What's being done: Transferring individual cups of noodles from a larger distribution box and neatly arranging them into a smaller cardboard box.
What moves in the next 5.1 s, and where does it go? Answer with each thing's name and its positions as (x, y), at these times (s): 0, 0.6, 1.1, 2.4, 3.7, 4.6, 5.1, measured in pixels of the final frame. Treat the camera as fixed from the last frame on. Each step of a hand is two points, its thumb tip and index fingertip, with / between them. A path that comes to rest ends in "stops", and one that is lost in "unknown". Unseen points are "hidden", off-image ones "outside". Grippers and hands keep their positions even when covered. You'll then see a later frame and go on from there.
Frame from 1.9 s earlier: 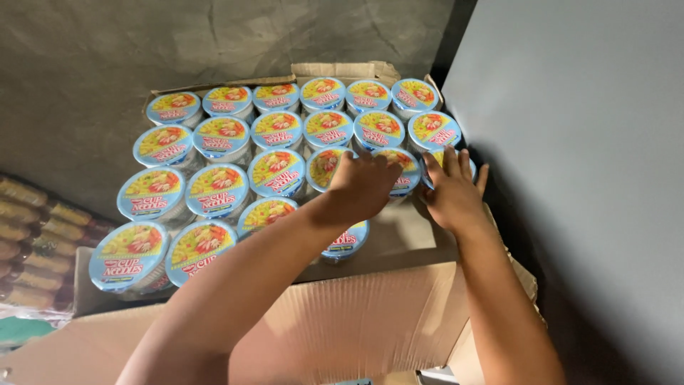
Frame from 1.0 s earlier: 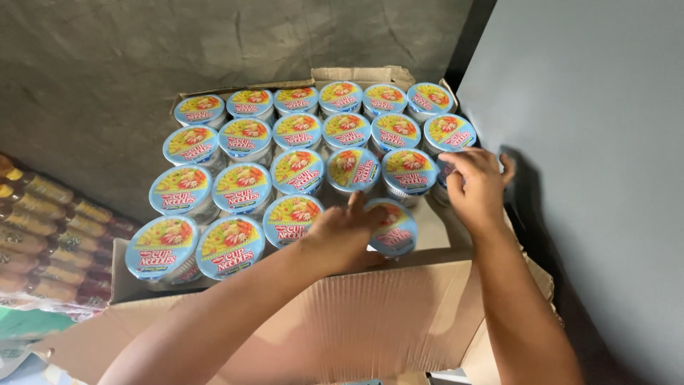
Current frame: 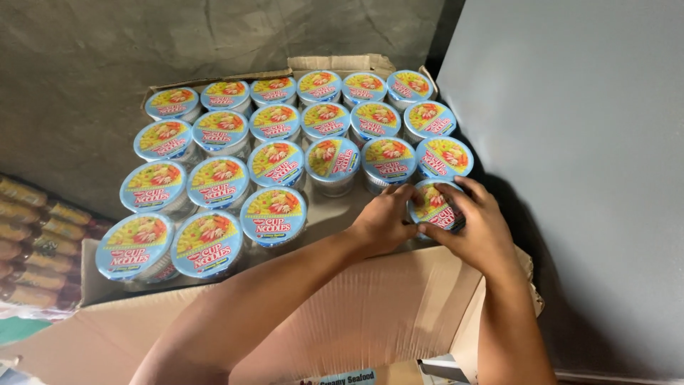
blue-lidded noodle cup: (135, 248) (135, 248) (135, 248) (135, 248) (113, 258) (116, 258) outside
blue-lidded noodle cup: (206, 245) (206, 245) (206, 245) (206, 245) (231, 249) (171, 255) outside
blue-lidded noodle cup: (274, 217) (271, 226) (271, 235) (381, 218) (371, 221) stops
left hand: (425, 230)/(418, 203) (272, 253)/(302, 202) (310, 244)/(323, 202) (384, 254)/(367, 194) (190, 246)/(161, 207) (167, 283)/(92, 224) outside
right hand: (426, 229)/(439, 187) (392, 223)/(408, 181) (390, 224)/(403, 180) (392, 219)/(400, 185) (253, 282)/(248, 220) (219, 275)/(198, 215) outside

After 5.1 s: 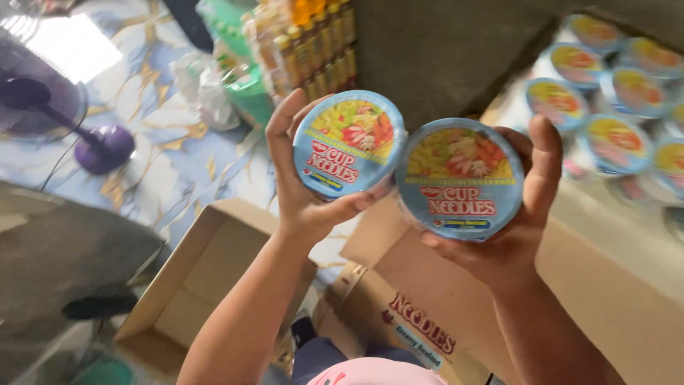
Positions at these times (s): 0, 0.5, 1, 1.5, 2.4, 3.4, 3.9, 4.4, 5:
blue-lidded noodle cup: (348, 145) (203, 252) (243, 315) (254, 312) (255, 306) hidden hidden hidden (228, 277)
blue-lidded noodle cup: (460, 180) (245, 240) (263, 296) (273, 294) (281, 289) hidden hidden (259, 265) (259, 265)
blue-lidded noodle cup: (513, 112) (513, 112) (513, 112) (513, 112) (513, 112) (513, 112) (499, 105) (485, 107) (497, 118)
blue-lidded noodle cup: (569, 148) (569, 148) (569, 148) (569, 148) (569, 148) (569, 148) (550, 138) (532, 140) (532, 153)
left hand: (370, 203)/(294, 99) (214, 269)/(181, 238) (255, 322)/(228, 309) (270, 320)/(247, 313) (272, 314)/(260, 308) (369, 164)/(368, 159) (519, 139)/(526, 93) (510, 143)/(490, 103) (509, 153)/(504, 113)
right hand: (428, 240)/(538, 138) (240, 274)/(271, 200) (269, 318)/(269, 275) (283, 314)/(277, 280) (289, 308)/(285, 294) (382, 172)/(377, 152) (547, 166)/(580, 119) (524, 166)/(569, 135) (534, 185)/(570, 142)

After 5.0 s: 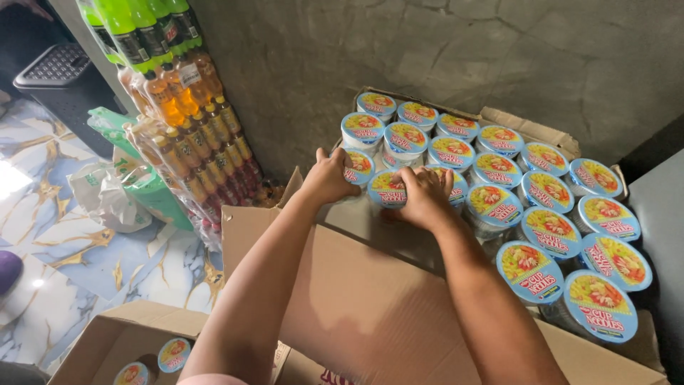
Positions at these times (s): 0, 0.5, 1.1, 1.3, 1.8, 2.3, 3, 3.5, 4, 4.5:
blue-lidded noodle cup: (354, 167) (295, 170) outside outside outside outside (81, 379) (73, 376) (62, 372) (50, 375)
blue-lidded noodle cup: (390, 189) (373, 170) outside outside (78, 383) (100, 359) (106, 351) (92, 350) (76, 347) (56, 358)
left hand: (356, 195)/(346, 163) (318, 201)/(295, 166) (60, 365)/(2, 345) outside outside outside (142, 381)/outside (140, 375)/(122, 380) (137, 373)/(113, 374) (131, 377)/outside
right hand: (382, 217)/(396, 178) (372, 203)/(384, 154) (114, 340)/(100, 287) outside/(65, 345) outside/(131, 364) (157, 371)/(138, 347) (160, 363)/(152, 342) (155, 358)/(150, 349) (152, 350)/(145, 343) (159, 376)/(147, 362)

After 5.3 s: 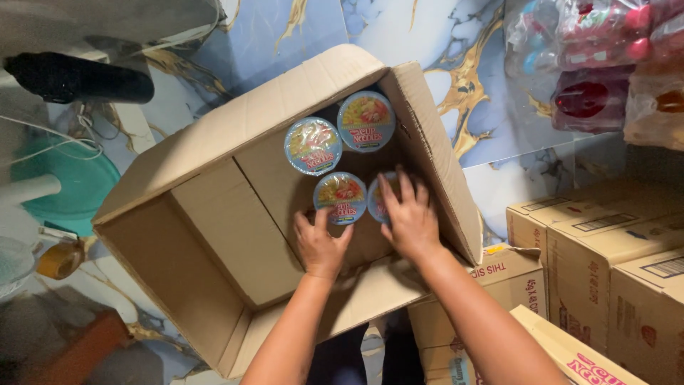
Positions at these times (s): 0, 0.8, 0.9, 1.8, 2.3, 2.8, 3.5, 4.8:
blue-lidded noodle cup: (340, 199) (342, 200) (339, 199) (342, 190) (311, 217) stops
blue-lidded noodle cup: (391, 198) (387, 172) (386, 172) (394, 170) (359, 198) stops
left hand: (351, 227)/(330, 209) (330, 208)/(320, 205) (325, 209)/(318, 207) (332, 209)/(320, 209) (400, 290)/(399, 283) unknown
right hand: (384, 229)/(383, 176) (392, 211)/(377, 185) (391, 211)/(376, 188) (398, 222)/(384, 198) (427, 330)/(425, 303) unknown

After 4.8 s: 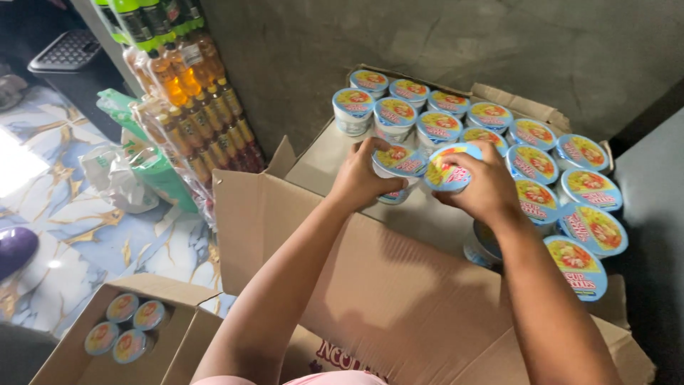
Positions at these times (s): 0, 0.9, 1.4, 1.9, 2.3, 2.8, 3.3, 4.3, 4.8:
blue-lidded noodle cup: (399, 166) (143, 174) (49, 304) (128, 363) (168, 367) (186, 360) (190, 359) (197, 352) (190, 353)
blue-lidded noodle cup: (452, 169) (233, 165) (114, 272) (169, 333) (199, 343) (209, 332) (212, 329) (219, 327) (205, 327)
left hand: (402, 184)/(383, 147) (197, 210)/(133, 155) (97, 315)/(47, 291) (161, 369)/(134, 356) (192, 376)/(172, 362) (208, 368)/(190, 359) (209, 367)/(191, 361) (200, 363)/(193, 360) (201, 361)/(194, 358)
right hand: (439, 201)/(445, 163) (231, 207)/(225, 154) (125, 300)/(109, 264) (182, 353)/(167, 327) (212, 359)/(196, 337) (220, 348)/(212, 326) (224, 342)/(219, 327) (231, 336)/(228, 332) (216, 345)/(212, 343)

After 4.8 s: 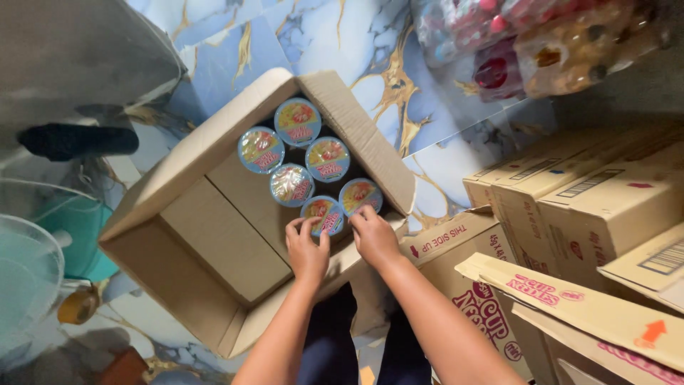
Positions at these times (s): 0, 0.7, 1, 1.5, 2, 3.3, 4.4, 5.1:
blue-lidded noodle cup: outside outside outside outside outside hidden (283, 281) (249, 176)
blue-lidded noodle cup: outside outside outside outside outside hidden (349, 244) (289, 191)
left hand: (326, 233)/(319, 221) (540, 289)/(577, 279) unknown
right hand: (355, 229)/(353, 222) (601, 351)/(617, 337) unknown

